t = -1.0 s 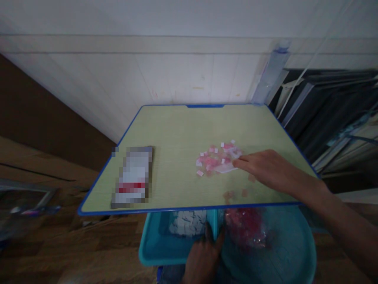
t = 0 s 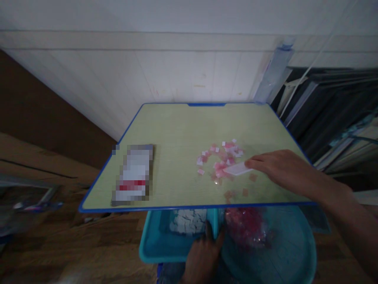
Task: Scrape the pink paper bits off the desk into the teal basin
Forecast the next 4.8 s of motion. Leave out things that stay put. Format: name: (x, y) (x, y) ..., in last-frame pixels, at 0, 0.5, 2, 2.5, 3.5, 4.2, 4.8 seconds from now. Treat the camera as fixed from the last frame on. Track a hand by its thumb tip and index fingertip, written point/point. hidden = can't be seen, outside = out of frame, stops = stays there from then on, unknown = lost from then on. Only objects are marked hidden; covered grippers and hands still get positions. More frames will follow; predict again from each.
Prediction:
white plastic scraper card: (239, 169) (247, 172) (233, 177) (235, 174) (219, 180) (230, 187) (259, 190)
right hand: (265, 167)/(248, 169) (274, 171)/(252, 171) (251, 176)/(241, 179) (251, 171)/(242, 175) (241, 177)/(234, 184) (242, 186)/(239, 192) (272, 186)/(258, 194)

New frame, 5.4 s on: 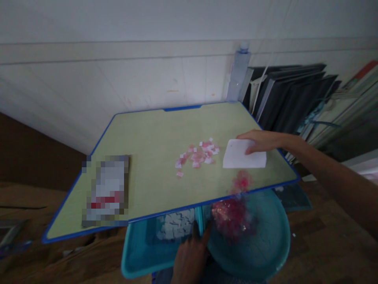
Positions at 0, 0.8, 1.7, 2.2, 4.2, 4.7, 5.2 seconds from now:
white plastic scraper card: (244, 155) (243, 186) (225, 168) (230, 166) (230, 167) (228, 151) (249, 169)
right hand: (245, 148)/(238, 147) (253, 182)/(240, 179) (244, 166)/(228, 167) (230, 159)/(223, 161) (249, 163)/(233, 164) (243, 147)/(232, 151) (273, 170)/(256, 171)

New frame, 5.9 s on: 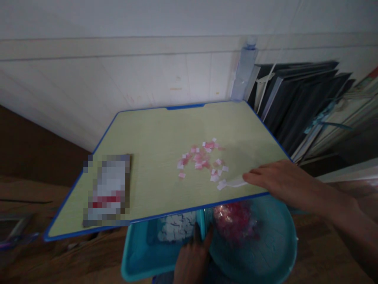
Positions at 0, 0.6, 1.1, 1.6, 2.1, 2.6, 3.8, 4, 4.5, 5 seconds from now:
white plastic scraper card: (238, 182) (214, 172) (192, 188) (207, 185) (185, 200) (244, 174) (231, 177) (232, 177) (233, 179) (226, 169)
left hand: (199, 252)/(210, 227) (203, 251)/(214, 226) (204, 250)/(215, 227) (205, 247)/(215, 225) (206, 246)/(216, 224) (202, 252)/(214, 225) (200, 250)/(212, 226) stops
right hand: (257, 181)/(247, 186) (232, 171)/(214, 173) (212, 186)/(205, 193) (218, 180)/(201, 170) (197, 193)/(181, 180) (257, 174)/(244, 169) (254, 172)/(240, 177) unknown

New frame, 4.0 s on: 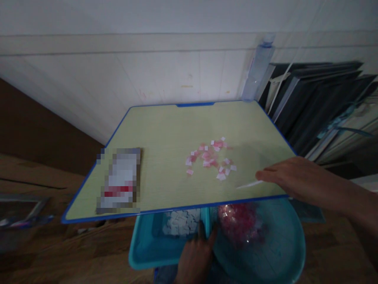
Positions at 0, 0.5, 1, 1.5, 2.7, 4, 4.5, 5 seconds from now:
white plastic scraper card: (240, 177) (241, 179) (235, 168) (248, 176) hidden (245, 181) (245, 194) (275, 203)

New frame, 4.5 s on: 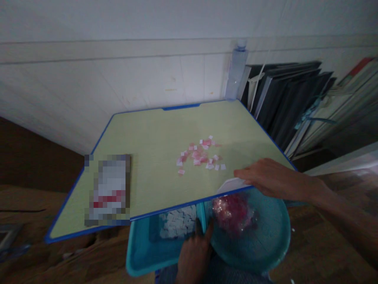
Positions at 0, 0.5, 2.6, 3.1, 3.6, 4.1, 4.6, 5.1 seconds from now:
white plastic scraper card: (234, 185) (259, 189) (256, 196) (238, 168) (207, 183) (217, 168) (208, 182) (217, 166)
right hand: (246, 183)/(240, 187) (280, 197)/(263, 195) (286, 200)/(263, 200) (264, 171)/(248, 169) (228, 179)/(219, 184) (237, 171)/(222, 174) (230, 177)/(219, 182) (240, 165)/(222, 168)

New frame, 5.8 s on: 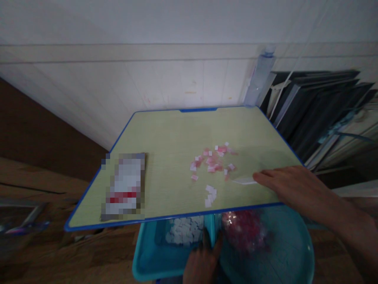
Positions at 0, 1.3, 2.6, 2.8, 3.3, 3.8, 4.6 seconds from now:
white plastic scraper card: (246, 181) (236, 184) (215, 175) (207, 177) (214, 178) (214, 179) (191, 197)
left hand: (207, 258)/(222, 231) (210, 257)/(222, 233) (214, 254)/(225, 231) (213, 254)/(224, 232) (214, 254)/(225, 232) stops
right hand: (272, 182)/(251, 180) (241, 180)/(229, 168) (233, 174)/(212, 165) (226, 176)/(210, 173) (229, 178)/(212, 179) (235, 178)/(215, 177) (213, 191)/(200, 195)

